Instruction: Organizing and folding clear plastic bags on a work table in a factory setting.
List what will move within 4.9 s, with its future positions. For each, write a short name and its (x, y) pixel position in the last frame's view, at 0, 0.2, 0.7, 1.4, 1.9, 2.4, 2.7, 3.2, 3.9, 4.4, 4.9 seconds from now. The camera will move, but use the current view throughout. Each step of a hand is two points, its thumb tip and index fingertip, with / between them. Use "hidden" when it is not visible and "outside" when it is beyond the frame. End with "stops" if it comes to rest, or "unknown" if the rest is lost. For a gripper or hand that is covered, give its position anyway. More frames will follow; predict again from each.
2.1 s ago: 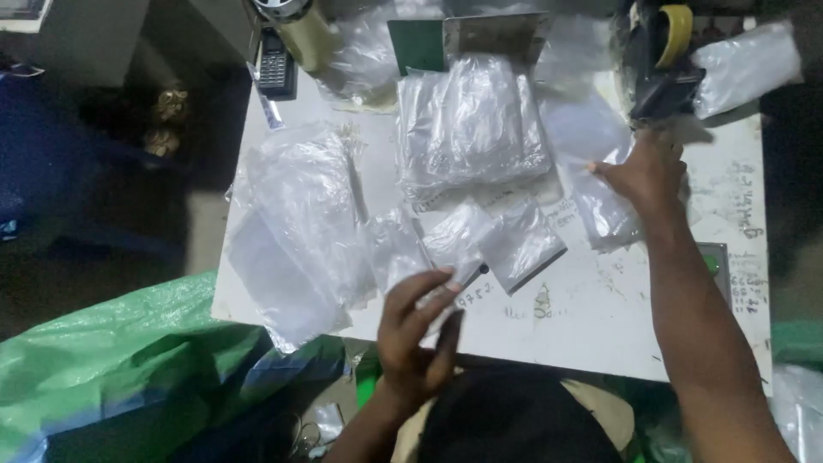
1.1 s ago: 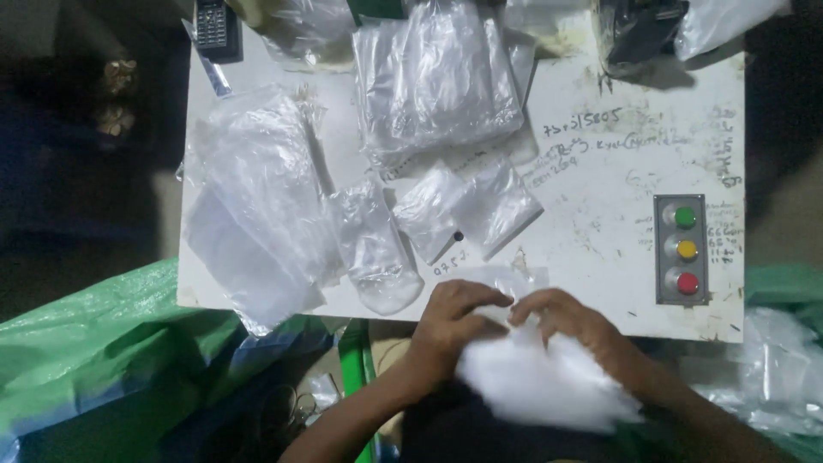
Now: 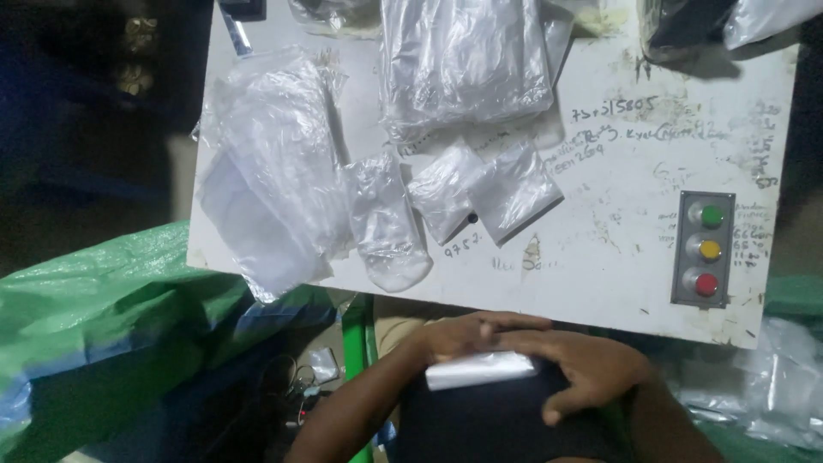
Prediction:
stack of clear plastic bags: (481, 368) (490, 340) (517, 255) (543, 241) (648, 237) (567, 275) (578, 279) (603, 265) (536, 266) (545, 224) (566, 192)
single clear plastic bag: hidden hidden hidden (262, 227) (475, 247) (575, 212) (575, 216) (495, 255) (516, 249) (528, 223) (566, 192)
left hand: (485, 332)/(546, 324) (477, 270)/(533, 289) (490, 247)/(483, 238) (256, 256)/(256, 256) (470, 243)/(484, 243) (504, 261)/(496, 247) (507, 241)/(504, 248) (457, 250)/(449, 250) (495, 249)/(509, 227) (507, 236)/(505, 240) (564, 267)/(565, 260)
right hand: (546, 415)/(485, 346) (506, 343)/(480, 324) (506, 283)/(548, 220) (545, 257)/(553, 230) (644, 238)/(671, 212) (586, 306)/(564, 258) (584, 301)/(574, 271) (607, 281)/(610, 238) (550, 280)/(521, 251) (552, 240)/(557, 222) (604, 218)/(576, 222)

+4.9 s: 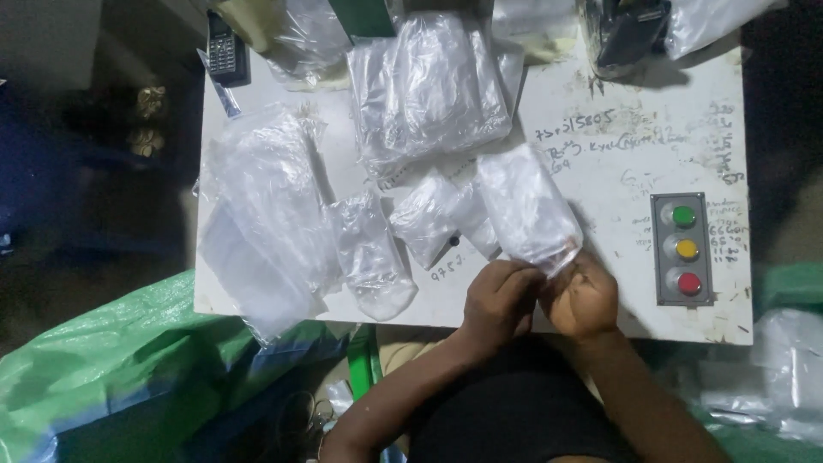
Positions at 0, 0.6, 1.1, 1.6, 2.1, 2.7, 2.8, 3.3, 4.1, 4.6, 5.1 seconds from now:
stack of clear plastic bags: (530, 212) (538, 272) (587, 286) (518, 300) (514, 323) (460, 283) (438, 271) (421, 264) (506, 250) (488, 205) (489, 201)
single clear plastic bag: (530, 212) (538, 272) (586, 285) (516, 299) (512, 322) (457, 283) (434, 272) (415, 263) (503, 251) (485, 205) hidden
white packet of plastic bags: (718, 22) (718, 22) (718, 22) (718, 22) (718, 22) (718, 22) outside outside stops
left hand: (539, 282)/(539, 276) (544, 293)/(539, 244) (541, 287)/(544, 285) (510, 281)/(499, 249) (503, 296)/(492, 290) (444, 282)/(443, 287) (419, 281)/(418, 289) (406, 270)/(406, 273) (488, 271)/(492, 267) (431, 243)/(397, 192) (285, 64)/(305, 79)
right hand: (568, 233)/(541, 239) (629, 241)/(536, 249) (574, 319)/(569, 293) (521, 282)/(526, 254) (521, 294)/(523, 289) (622, 109)/(614, 102) outside (645, 33)/(645, 41) (507, 266)/(515, 275) (508, 185)/(539, 137) (563, 47)/(567, 56)

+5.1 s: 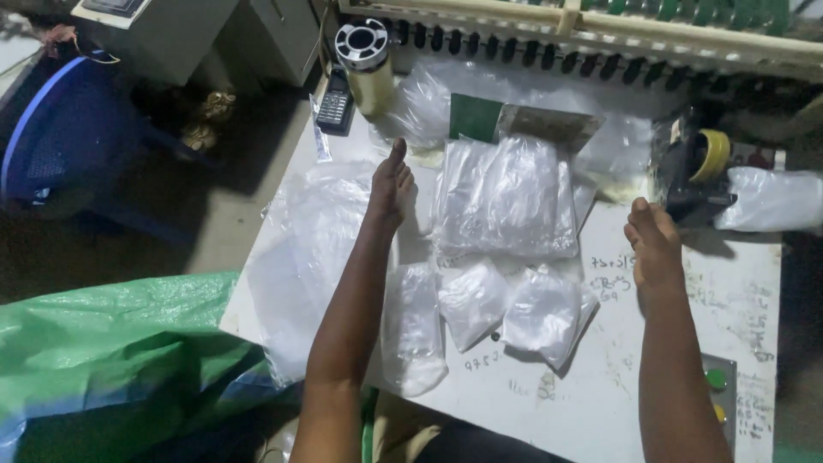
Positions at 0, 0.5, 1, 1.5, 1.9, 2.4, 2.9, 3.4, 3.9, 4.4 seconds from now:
stack of clear plastic bags: (422, 105) (422, 105) (422, 105) (432, 93) (438, 88) (378, 94) (519, 360) (541, 462) outside outside
stack of clear plastic bags: (617, 148) (617, 148) (617, 148) (616, 145) (603, 150) (620, 189) (632, 271) stops
left hand: (401, 143)/(398, 151) (425, 77)/(431, 117) (420, 62)/(416, 108) (428, 61)/(441, 88) (455, 90)/(451, 103) (416, 113)/(372, 96) (519, 323)/(523, 316) (505, 457)/(515, 423) (491, 434)/(478, 399) outside/(583, 456)
right hand: (641, 203)/(636, 207) (646, 138)/(647, 150) (654, 158)/(656, 167) (645, 112)/(646, 137) (592, 143)/(615, 138) (646, 215)/(641, 193) (579, 356)/(545, 319) (559, 439)/(545, 426) outside/(497, 432) outside/(506, 457)

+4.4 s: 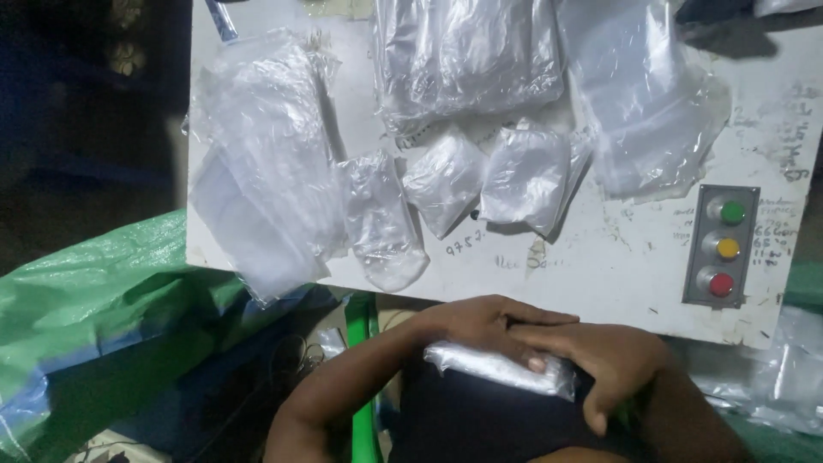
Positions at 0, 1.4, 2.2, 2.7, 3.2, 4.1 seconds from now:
stack of clear plastic bags: (499, 369) (542, 252) (531, 254) (545, 247) (544, 259) (577, 292)
single clear plastic bag: (244, 231) (240, 229) (271, 190) (259, 177) (280, 183) (573, 263)
left hand: (540, 365)/(575, 319) (206, 273)/(182, 263) (299, 144)/(262, 118) (284, 205)/(269, 208) (283, 209)/(286, 212) (452, 223)/(493, 218)
right hand: (601, 414)/(493, 334) (524, 254)/(529, 222) (519, 260)/(529, 218) (535, 246)/(548, 216) (537, 273)/(537, 237) (596, 322)/(578, 279)

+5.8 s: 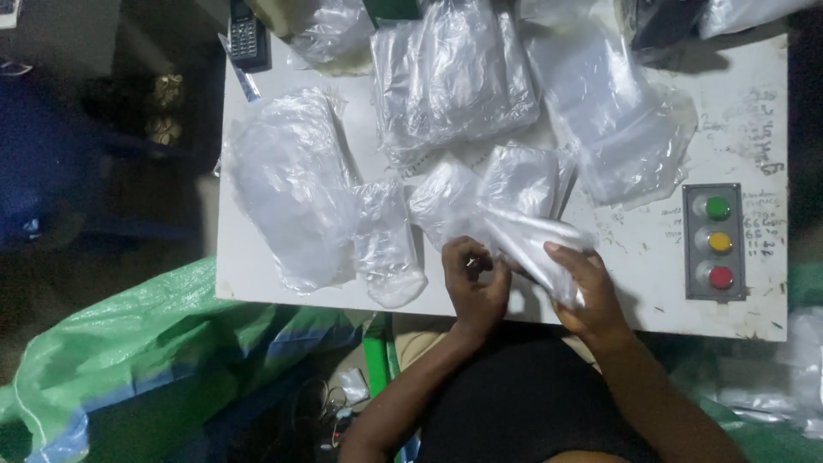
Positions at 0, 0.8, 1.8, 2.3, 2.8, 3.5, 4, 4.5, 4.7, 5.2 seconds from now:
stack of clear plastic bags: (534, 251) (517, 206) (424, 196) stops
stack of clear plastic bags: (607, 116) (607, 116) (600, 123) (623, 146) (612, 297) (499, 358) (498, 376) (564, 244) (541, 270) (564, 262)
single clear plastic bag: (514, 251) (517, 206) (424, 200) (426, 210) stops
left hand: (499, 255)/(490, 255) (538, 268)/(534, 261) (434, 219)/(399, 197) (500, 243)/(469, 196) (549, 289)/(545, 266) (472, 368)/(475, 329) (501, 332)/(547, 323) (489, 284)/(483, 258) (502, 264)/(505, 251) (292, 247)/(281, 248)
right hand: (541, 252)/(543, 231) (532, 277)/(532, 275) (603, 117)/(665, 76) (623, 164)/(631, 140) (602, 317)/(611, 244) (521, 381)/(478, 360) (548, 411)/(495, 344) (578, 272)/(588, 237) (535, 294)/(557, 241) (548, 294)/(553, 269)

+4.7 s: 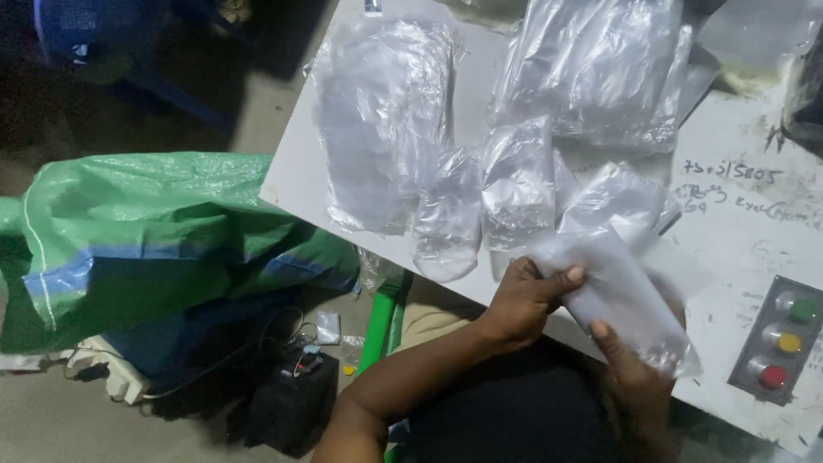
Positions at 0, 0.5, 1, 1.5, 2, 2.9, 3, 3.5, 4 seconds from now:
stack of clear plastic bags: (617, 298) (635, 299) (630, 303) (800, 369) (689, 345) (628, 318) (652, 320) (682, 303) (647, 248)
single clear plastic bag: hidden (363, 141) (398, 185) (636, 316) (611, 309) (622, 286) (641, 281) (677, 271) (620, 247)
left hand: (585, 278)/(587, 266) (363, 175)/(352, 172) (393, 202)/(395, 203) (599, 269)/(627, 284) (586, 275)/(581, 280) (578, 281)/(560, 264) (593, 277)/(571, 270) (612, 277)/(636, 269) (671, 318)/(668, 312)
right hand: (597, 318)/(639, 277) (601, 322)/(620, 301) (611, 317)/(612, 301) (730, 380)/(773, 365) (660, 362)/(668, 322) (610, 333)/(618, 305) (631, 318)/(629, 302) (656, 299)/(656, 260) (650, 281)/(645, 283)

